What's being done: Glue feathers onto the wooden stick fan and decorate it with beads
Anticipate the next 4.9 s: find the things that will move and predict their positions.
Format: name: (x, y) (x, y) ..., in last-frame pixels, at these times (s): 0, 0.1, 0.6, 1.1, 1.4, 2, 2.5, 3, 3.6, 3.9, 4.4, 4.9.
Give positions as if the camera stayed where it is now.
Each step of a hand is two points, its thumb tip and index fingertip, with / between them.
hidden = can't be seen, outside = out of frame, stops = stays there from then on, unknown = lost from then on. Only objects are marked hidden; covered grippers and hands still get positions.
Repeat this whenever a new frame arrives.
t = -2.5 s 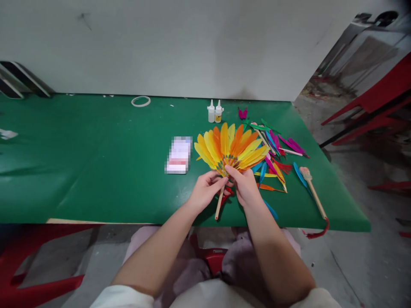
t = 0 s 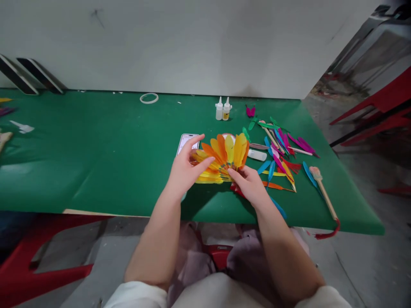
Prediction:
yellow and orange feather fan: (226, 163) (225, 164) (226, 165) (226, 166) (225, 167) (216, 175) (213, 180) (213, 178) (213, 178) (214, 176) (234, 157) (229, 159)
left hand: (213, 158)/(204, 136) (214, 160)/(206, 137) (216, 161)/(211, 138) (216, 160)/(208, 136) (215, 159)/(207, 137) (215, 161)/(213, 135) (215, 157)/(211, 131) (213, 157)/(211, 132) (209, 154)/(207, 132) (207, 148)/(206, 132) (203, 149)/(204, 146) (209, 153)/(207, 151)
right hand: (228, 169)/(228, 174) (226, 171)/(226, 175) (224, 173)/(224, 170) (225, 173)/(223, 169) (224, 174)/(223, 170) (222, 179)/(220, 175) (223, 179)/(222, 179) (223, 178)/(224, 178) (223, 177)/(226, 179) (224, 176)/(227, 177) (241, 162)/(241, 161) (233, 165)/(232, 163)

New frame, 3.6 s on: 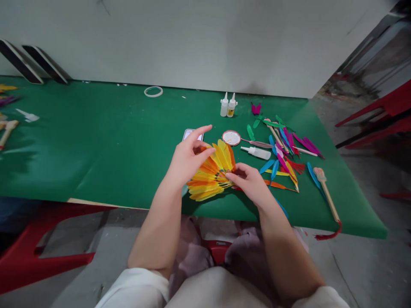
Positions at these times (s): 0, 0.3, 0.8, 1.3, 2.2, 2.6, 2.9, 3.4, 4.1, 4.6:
yellow and orange feather fan: (216, 174) (217, 172) (238, 154) (233, 156) (244, 148) (267, 181) (270, 194) stops
left hand: (214, 150)/(212, 127) (212, 144)/(211, 127) (207, 145)/(209, 142) (213, 149)/(211, 147) (241, 169)/(241, 167) (250, 196)/(248, 198) (255, 202)/(253, 203) (259, 203)/(254, 206) stops
right hand: (226, 174)/(229, 176) (228, 173)/(230, 174) (245, 160)/(245, 158) (237, 163)/(235, 160) (255, 160)/(253, 152) (292, 152)/(285, 141) (262, 176)/(268, 174) (262, 176)/(267, 177) stops

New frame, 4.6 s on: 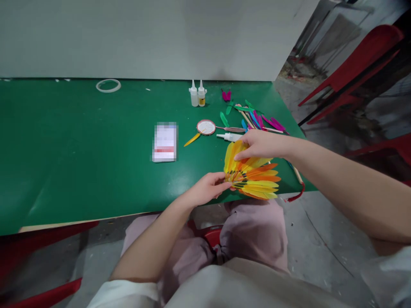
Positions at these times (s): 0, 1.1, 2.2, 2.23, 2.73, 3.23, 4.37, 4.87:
yellow and orange feather fan: (245, 175) (245, 175) (216, 148) (217, 149) (210, 158) stops
left hand: (235, 183)/(235, 189) (236, 184)/(233, 190) (186, 147)/(193, 142) (179, 146)/(188, 139) (120, 144)/(174, 128) (128, 143)/(177, 128) unknown
right hand: (236, 160)/(239, 159) (241, 158)/(240, 158) (216, 180)/(213, 180) (217, 180)/(214, 181) (217, 189)/(212, 190) (219, 187)/(215, 188) (229, 130)/(228, 128) (230, 141)/(230, 133)

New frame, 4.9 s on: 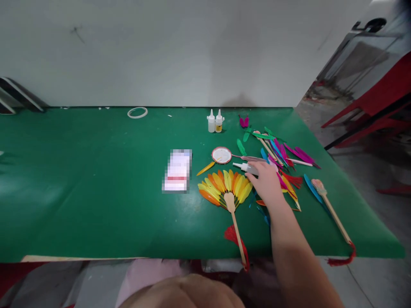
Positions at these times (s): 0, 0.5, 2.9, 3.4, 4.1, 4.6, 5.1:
white glue bottle with yellow label: (248, 169) (259, 161) (236, 173) (192, 169) (194, 176) (171, 186) (173, 191)
thin white stick: (301, 163) (301, 163) (301, 163) (298, 161) (315, 156) (321, 160) hidden
right hand: (249, 172)/(249, 163) (256, 168)/(257, 156) (233, 186)/(235, 169) (294, 159)/(292, 151) (317, 161)/(319, 158) (330, 153)/(327, 153) (293, 155)/(287, 158)

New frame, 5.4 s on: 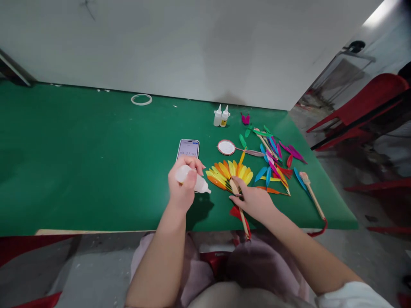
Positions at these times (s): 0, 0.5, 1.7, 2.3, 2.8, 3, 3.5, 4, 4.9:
yellow and orange feather fan: (232, 181) (262, 175) (240, 176) stops
white glue bottle with yellow label: (193, 180) (196, 179) (177, 178) (180, 172) (149, 173) (159, 174) (187, 166) (180, 179) (188, 159)
round white disc with red rim: (226, 147) (226, 147) (226, 147) (223, 147) (212, 175) (208, 187) stops
left hand: (194, 165)/(194, 172) (198, 165)/(198, 172) (151, 163)/(164, 169) (174, 152)/(181, 158) (143, 153)/(143, 145) (157, 152)/(156, 149) (182, 156)/(180, 145) (181, 163)/(180, 163) (191, 146)/(191, 142)
right hand: (234, 194)/(235, 177) (263, 188)/(261, 173) (241, 178)/(246, 168) (219, 155)/(224, 137) (211, 188)/(209, 160) (208, 201)/(205, 172) (252, 235)/(246, 233) (260, 248)/(255, 236) (248, 198)/(255, 209)

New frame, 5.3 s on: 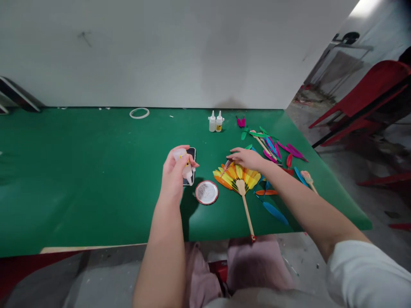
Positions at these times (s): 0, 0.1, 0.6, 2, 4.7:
grey-brown feather: (228, 163) (226, 162) (227, 148) stops
left hand: (189, 154)/(189, 148) (189, 153)/(189, 147) (187, 152)/(188, 146) (176, 149)/(177, 145) (187, 148)/(185, 149)
right hand: (236, 159)/(228, 156) (234, 158)/(230, 157) (251, 164)/(253, 160) (265, 180)/(257, 175) (224, 228)/(236, 242)

